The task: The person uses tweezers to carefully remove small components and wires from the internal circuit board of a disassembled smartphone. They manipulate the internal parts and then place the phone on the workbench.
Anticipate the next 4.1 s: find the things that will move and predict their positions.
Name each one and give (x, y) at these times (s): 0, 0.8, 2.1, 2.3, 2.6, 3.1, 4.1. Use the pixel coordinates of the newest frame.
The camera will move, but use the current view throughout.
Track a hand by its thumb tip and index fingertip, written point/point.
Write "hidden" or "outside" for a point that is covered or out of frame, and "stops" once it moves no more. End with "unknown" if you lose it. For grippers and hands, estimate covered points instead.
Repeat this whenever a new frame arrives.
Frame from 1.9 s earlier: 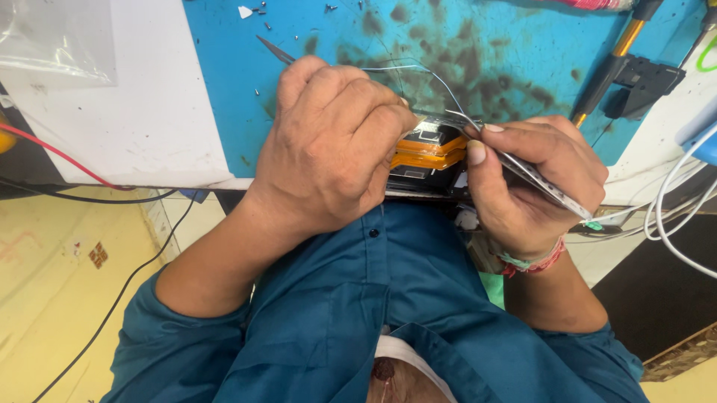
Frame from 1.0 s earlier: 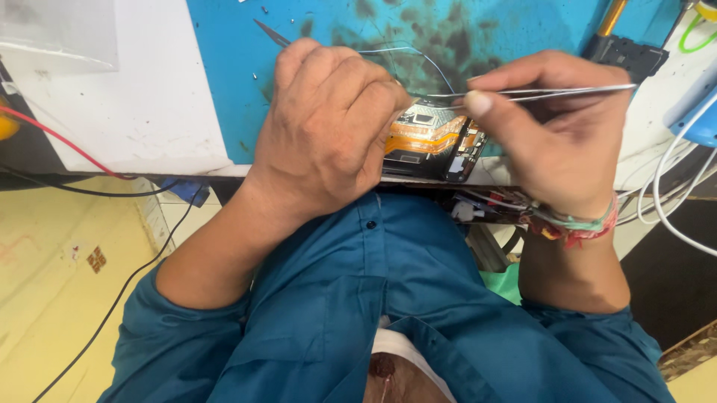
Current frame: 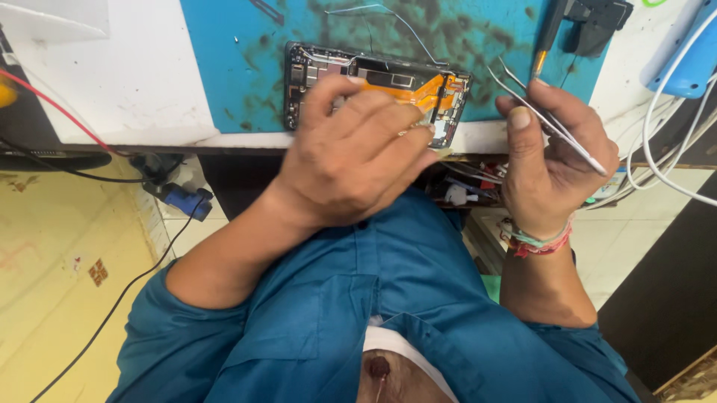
metal tweezers: (551, 121) (519, 133) (550, 104) (543, 99) (546, 92) (542, 77) (456, 75)
thin white antenna wire: (398, 63) (398, 63) (404, 64) (403, 65) (452, 94) (428, 63) hidden
left hand: (421, 148)/(420, 126) (434, 157)/(435, 129) (436, 155)/(433, 130) (432, 129)/(431, 105) (449, 104)/(451, 75) (412, 47)/(408, 49) (400, 36)/(399, 40)
right hand: (522, 107)/(539, 83) (487, 115)/(499, 110) (502, 93)/(511, 81) (497, 92)/(502, 81) (506, 88)/(508, 77) (504, 82)/(510, 54) (438, 78)/(445, 65)

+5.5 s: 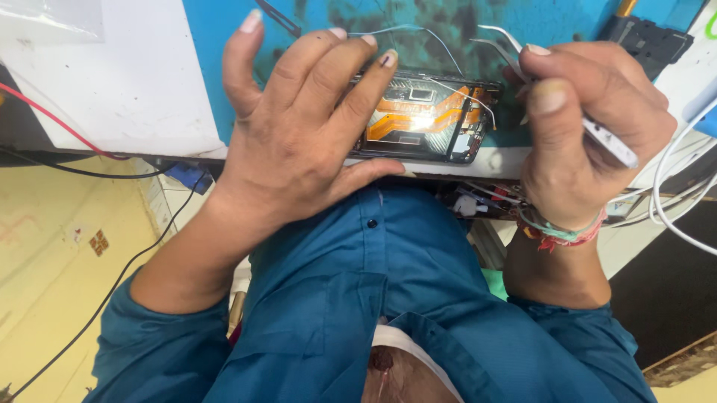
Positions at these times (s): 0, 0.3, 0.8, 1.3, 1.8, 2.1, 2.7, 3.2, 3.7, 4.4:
metal tweezers: (566, 103) (527, 115) (512, 131) (493, 143) (518, 132) (555, 85) (506, 141) (493, 150) (481, 155) (555, 91)
disassembled smartphone: (401, 112) (396, 114) (386, 117) (384, 119) (386, 115) (390, 115) (386, 119) (386, 121) (386, 119) (390, 117)
thin white antenna wire: (448, 87) (448, 87) (433, 85) (428, 85) (429, 78) (440, 84) (431, 84) (427, 83) (426, 82) (439, 83)
right hand: (534, 88)/(536, 59) (489, 105)/(504, 75) (474, 112)/(483, 97) (463, 119)/(467, 109) (478, 103)/(470, 92) (489, 72)/(497, 67) (473, 109)/(478, 100) (464, 115)/(470, 112) (455, 117)/(461, 120) (495, 72)/(499, 66)

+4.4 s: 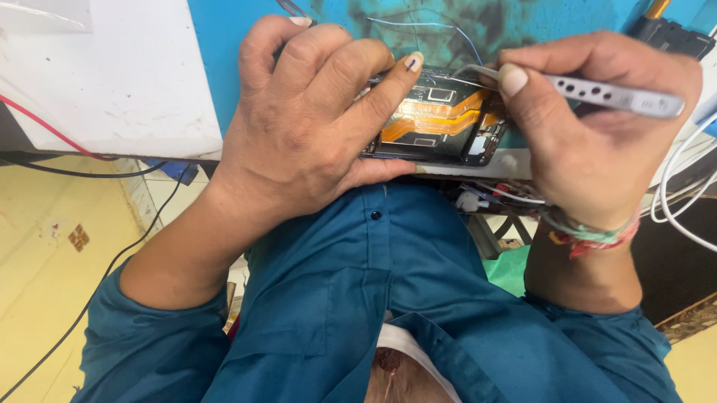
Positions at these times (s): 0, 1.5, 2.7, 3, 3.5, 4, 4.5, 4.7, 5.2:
metal tweezers: (577, 90) (529, 131) (626, 153) (517, 147) (536, 135) (615, 114) (635, 166) (625, 166) (584, 144)
thin white antenna wire: (457, 78) (449, 77) (467, 78) (461, 82) (435, 79) (463, 81) (474, 80) stops
left hand: (391, 173)/(396, 72) (393, 179)/(387, 66) (393, 168)/(394, 64) (395, 170)/(391, 68) (385, 173)/(395, 68) (391, 175)/(398, 67) (377, 189)/(368, 44) (369, 183)/(338, 42) (366, 179)/(352, 53)
right hand: (516, 68)/(518, 62) (487, 103)/(496, 90) (547, 102)/(580, 76) (491, 96)/(500, 80) (477, 77)/(483, 82) (539, 80)/(539, 78) (682, 139)/(642, 97) (695, 189)/(641, 121) (556, 133)/(585, 93)

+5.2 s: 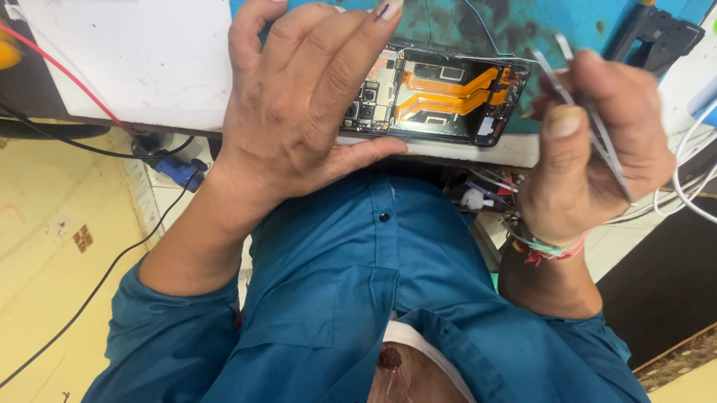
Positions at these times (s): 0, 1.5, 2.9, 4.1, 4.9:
metal tweezers: (585, 118) (412, 112) (528, 128) (530, 59) (550, 107)
thin white antenna wire: (479, 58) (479, 58) (479, 58) (456, 50) (469, 51)
left hand: (376, 158)/(372, 23) (378, 147)/(374, 19) (373, 77)/(388, 44) (368, 70)/(384, 40) (369, 67)/(384, 40)
right hand: (559, 108)/(585, 70) (417, 121)/(399, 101) (506, 108)/(529, 84) (493, 65)/(514, 66) (517, 83)/(523, 67)

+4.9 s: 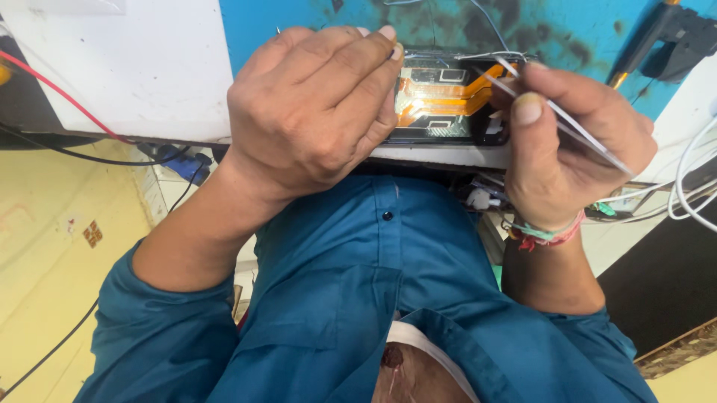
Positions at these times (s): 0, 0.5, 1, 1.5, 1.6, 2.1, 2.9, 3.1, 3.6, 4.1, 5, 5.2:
metal tweezers: (562, 116) (547, 103) (542, 108) (547, 101) (548, 99) (554, 94) (551, 98) (554, 98) (551, 102) (550, 93) (573, 84) (559, 91)
disassembled smartphone: (417, 95) (415, 92) (415, 94) (416, 89) (415, 89) (416, 88) (417, 90) (419, 90) (418, 96) (417, 93) (415, 103) (405, 106)
thin white antenna wire: (476, 56) (471, 53) (471, 55) (473, 51) (471, 51) (473, 50) (473, 51) (474, 52) (476, 56) (472, 53) (467, 61) (454, 63)
left hand: (371, 77)/(387, 50) (376, 73)/(388, 48) (371, 78)/(387, 50) (376, 75)/(389, 48) (371, 74)/(388, 46) (371, 74)/(389, 47) (372, 76)/(391, 49) (377, 75)/(391, 52) (373, 77)/(392, 53) (373, 81)/(387, 62) (363, 94)/(382, 69) (362, 94)/(376, 76)
right hand: (527, 91)/(534, 74) (519, 74)/(520, 70) (509, 78)/(513, 72) (513, 73)/(511, 68) (510, 74)/(510, 68) (518, 74)/(513, 68) (514, 73)/(510, 70) (518, 73)/(514, 70) (512, 76)/(507, 72) (514, 73)/(506, 64) (517, 64)/(506, 57) (511, 66)/(501, 57)

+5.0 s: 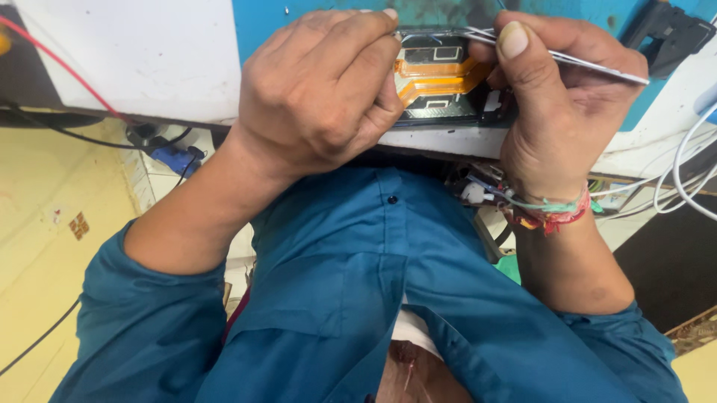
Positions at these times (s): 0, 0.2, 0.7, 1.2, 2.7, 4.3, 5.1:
metal tweezers: (560, 57) (548, 65) (561, 65) (516, 90) (527, 94) (532, 87) (496, 77)
disassembled smartphone: (412, 76) (402, 79) (394, 82) (393, 79) (384, 80) hidden (390, 72)
thin white antenna wire: (462, 32) (449, 35) (439, 36) (443, 31) (417, 28) hidden hidden
left hand: (363, 69)/(382, 41) (362, 68)/(375, 47) (347, 69)/(361, 50) (349, 69)/(365, 42) (352, 65)/(358, 41) unknown
right hand: (508, 38)/(498, 35) (502, 41)/(493, 36) (530, 33)/(530, 13) (494, 42)/(486, 28) (495, 43)/(515, 25) (482, 13)/(507, 6) (452, 21)/(454, 28)

